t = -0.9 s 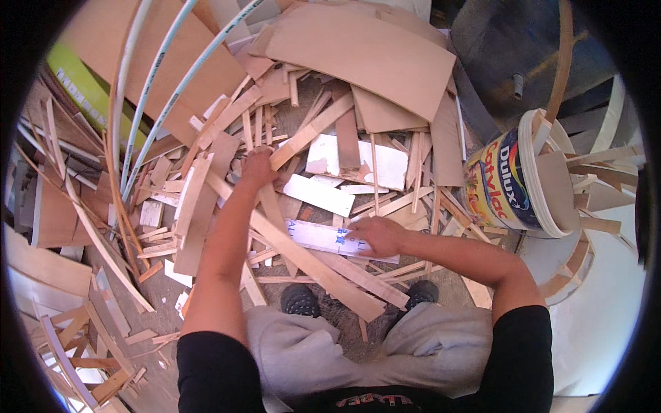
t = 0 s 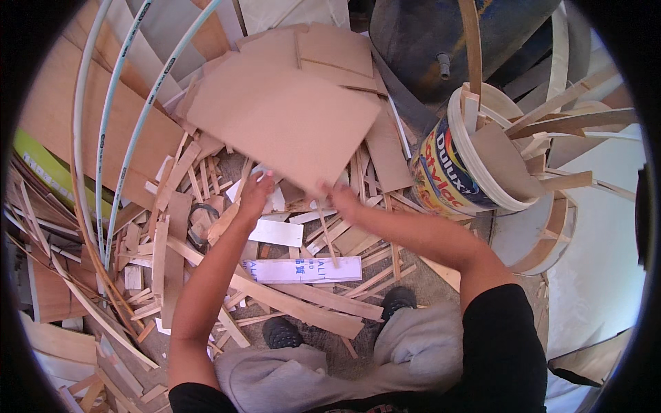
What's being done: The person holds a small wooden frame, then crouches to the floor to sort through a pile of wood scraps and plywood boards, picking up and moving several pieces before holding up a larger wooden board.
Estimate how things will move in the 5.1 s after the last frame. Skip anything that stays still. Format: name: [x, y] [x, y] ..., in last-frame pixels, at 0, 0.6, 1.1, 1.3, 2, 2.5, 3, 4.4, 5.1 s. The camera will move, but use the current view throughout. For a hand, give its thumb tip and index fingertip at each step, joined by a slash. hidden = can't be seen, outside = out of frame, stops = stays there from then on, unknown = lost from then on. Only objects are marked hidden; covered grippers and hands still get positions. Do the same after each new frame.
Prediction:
large tan plywood board: [281, 119] [287, 170] [285, 192] [286, 203] hidden hidden hidden hidden hidden
left hand: [271, 172]/[267, 173] [272, 212]/[271, 211] [239, 215]/[242, 211] [207, 212]/[210, 210] unknown
right hand: [318, 181]/[318, 190] [351, 168]/[366, 162] [360, 176]/[364, 160] [387, 201]/[382, 184] unknown

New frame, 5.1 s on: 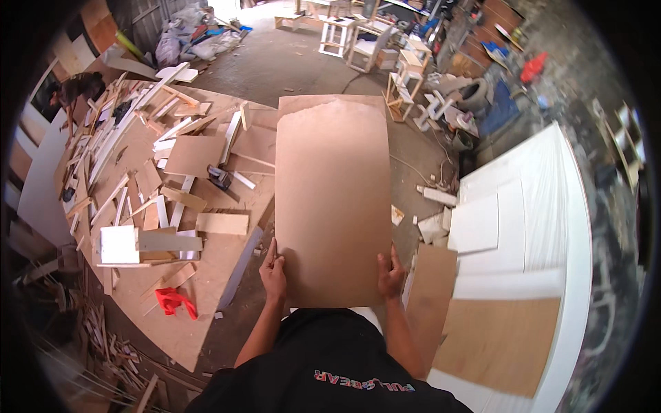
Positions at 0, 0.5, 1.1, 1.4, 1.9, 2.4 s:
large tan plywood board: [333, 201] [345, 121] [292, 88] [263, 85] [227, 105] [207, 134]
left hand: [278, 261]/[270, 243] [335, 173]/[322, 166] [313, 126]/[299, 128] [295, 113]/[282, 117] [270, 106]/[263, 119] [245, 121]/[247, 134]
right hand: [378, 259]/[388, 247] [396, 141]/[396, 136] [335, 79]/[330, 76] [298, 67]/[292, 67] [235, 83]/[227, 87] [207, 110]/[201, 116]

